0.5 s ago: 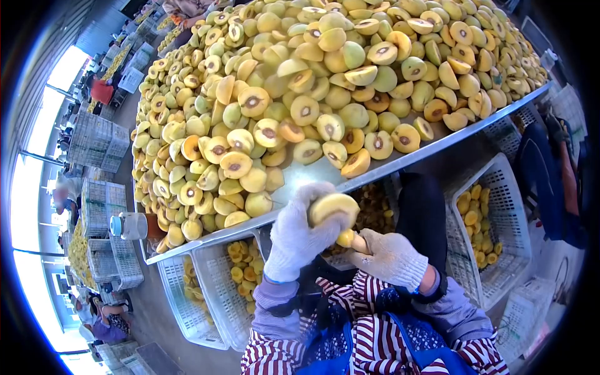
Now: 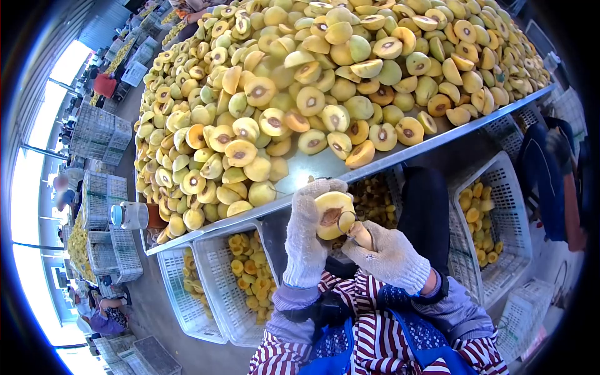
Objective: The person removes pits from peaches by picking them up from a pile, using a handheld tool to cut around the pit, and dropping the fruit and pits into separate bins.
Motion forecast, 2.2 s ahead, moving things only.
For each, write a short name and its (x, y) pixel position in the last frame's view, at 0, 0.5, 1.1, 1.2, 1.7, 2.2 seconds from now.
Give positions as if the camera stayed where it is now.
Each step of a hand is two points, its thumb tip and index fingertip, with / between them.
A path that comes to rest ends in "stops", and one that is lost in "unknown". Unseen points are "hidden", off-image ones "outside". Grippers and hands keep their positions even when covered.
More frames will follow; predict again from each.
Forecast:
yellow peach half: (333, 215) (355, 220) (373, 223) (374, 228) (358, 230) (205, 230)
wooden-handled pitting tool: (359, 233) (366, 241) (373, 248) (371, 251) (365, 266) (358, 250)
left hand: (300, 203)/(325, 184) (332, 218)/(339, 196) (362, 212)/(370, 201) (365, 212)/(374, 208) (330, 191)/(370, 199) (300, 176)/(289, 164)
right hand: (344, 248)/(352, 238) (348, 256)/(348, 247) (357, 270)/(362, 279) (356, 271)/(362, 283) (363, 297)/(364, 303) (350, 274)/(362, 279)

